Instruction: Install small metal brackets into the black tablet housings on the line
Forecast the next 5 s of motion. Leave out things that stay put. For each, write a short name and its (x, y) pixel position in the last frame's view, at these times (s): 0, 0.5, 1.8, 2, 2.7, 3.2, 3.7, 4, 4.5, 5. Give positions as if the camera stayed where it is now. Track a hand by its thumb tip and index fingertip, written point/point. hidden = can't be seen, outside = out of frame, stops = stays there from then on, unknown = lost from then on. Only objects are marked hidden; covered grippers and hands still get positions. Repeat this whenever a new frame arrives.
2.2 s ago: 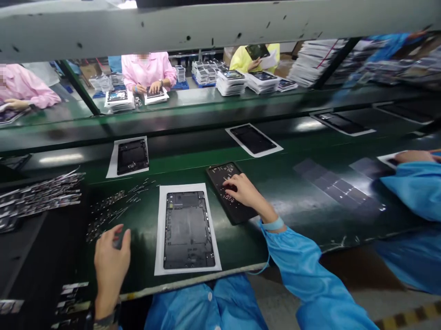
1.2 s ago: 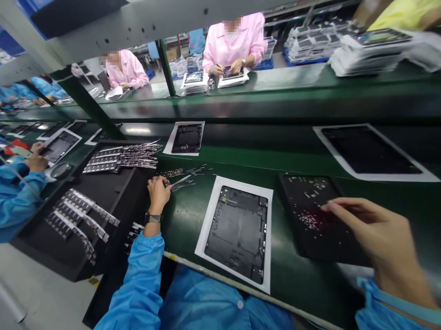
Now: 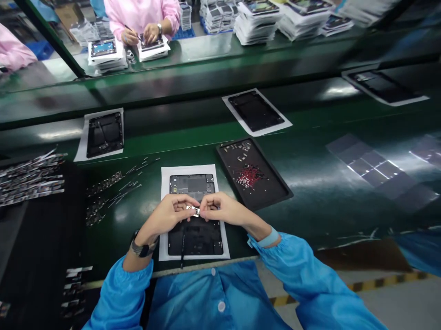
small circuit board with black flex cable: (187, 220) (187, 222) (187, 223) (187, 223) (184, 221) (202, 200) (214, 217) stops
left hand: (198, 212)/(201, 209) (195, 212)/(197, 212) (197, 214)/(198, 214) (196, 213)/(197, 214) (189, 209)/(189, 207) (196, 204)/(190, 199) (208, 227)/(203, 222) stops
right hand: (198, 217)/(201, 216) (197, 218)/(201, 218) (197, 218)/(200, 219) (197, 217)/(199, 219) (204, 209)/(202, 205) (211, 227)/(210, 231) (209, 229)/(210, 234) stops

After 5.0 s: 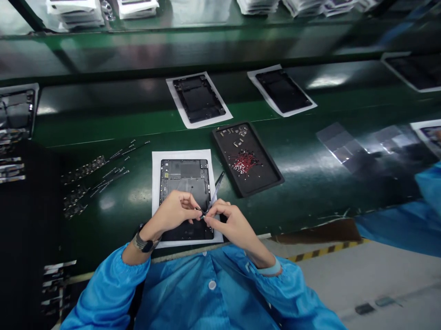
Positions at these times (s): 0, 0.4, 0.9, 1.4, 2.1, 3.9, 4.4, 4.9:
black tablet housing on white sheet: (186, 199) (186, 199) (186, 199) (186, 199) (186, 199) (178, 173) (157, 95) (148, 94)
black tablet housing on white sheet: (198, 99) (198, 99) (198, 99) (198, 99) (198, 99) (152, 93) (186, 195) (186, 195)
small circuit board with black flex cable: (209, 204) (208, 205) (209, 207) (209, 206) (208, 207) (154, 106) stops
left hand: (204, 216)/(198, 212) (202, 216)/(198, 214) (206, 217)/(200, 214) (206, 217)/(200, 214) (208, 219)/(199, 215) (174, 127)/(174, 128) (147, 57)/(145, 61) (139, 62)/(140, 62)
right hand: (205, 218)/(206, 224) (203, 218)/(206, 224) (203, 218)/(207, 224) (203, 217)/(207, 224) (202, 219)/(206, 225) (170, 79)/(172, 88) unknown

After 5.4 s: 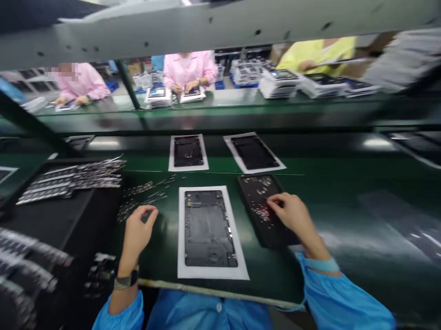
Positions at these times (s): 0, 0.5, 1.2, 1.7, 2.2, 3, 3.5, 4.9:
small circuit board with black flex cable: hidden hidden (150, 209) (202, 223) (204, 232) (205, 225) (206, 230) (207, 229)
left hand: (155, 208)/(156, 209) (132, 206)/(132, 202) (143, 196)/(140, 188) (209, 214)/(213, 211) (214, 219)/(216, 223) (213, 220)/(215, 219) (213, 226)/(216, 226) (214, 225)/(214, 224)
right hand: (268, 201)/(267, 203) (280, 199)/(281, 200) (234, 207)/(235, 210) (220, 217)/(219, 221) (218, 220)/(217, 224) (216, 224)/(217, 228) (216, 232)/(218, 236) (216, 230)/(217, 233)

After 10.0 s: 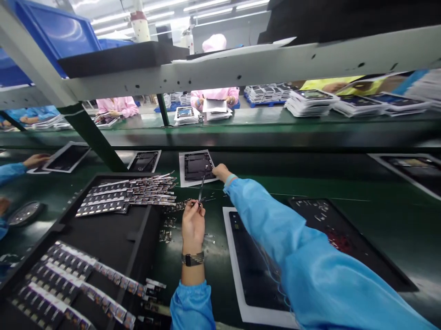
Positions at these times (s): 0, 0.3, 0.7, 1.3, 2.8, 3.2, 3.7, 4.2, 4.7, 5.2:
black tablet housing on white sheet: (198, 166) (221, 182) (255, 260) (247, 254) stops
small circuit board with black flex cable: (201, 192) (197, 193) (234, 208) (258, 262) (278, 275) (282, 280) stops
left hand: (198, 203)/(194, 201) (196, 208)/(191, 207) (232, 220)/(221, 216) (261, 275)/(249, 269) (279, 288)/(271, 280) (282, 293)/(273, 284) (282, 294)/(275, 287) (283, 294)/(275, 286) (281, 291)/(272, 284) (279, 291)/(270, 284)
right hand: (207, 166)/(210, 165) (235, 191)/(242, 200) (287, 287)/(290, 298) (271, 277)/(274, 285) (277, 291)/(281, 302) (282, 299)/(288, 308) (281, 303)/(285, 309) (282, 302)/(286, 307) (284, 295)/(286, 305) (281, 298)/(282, 303)

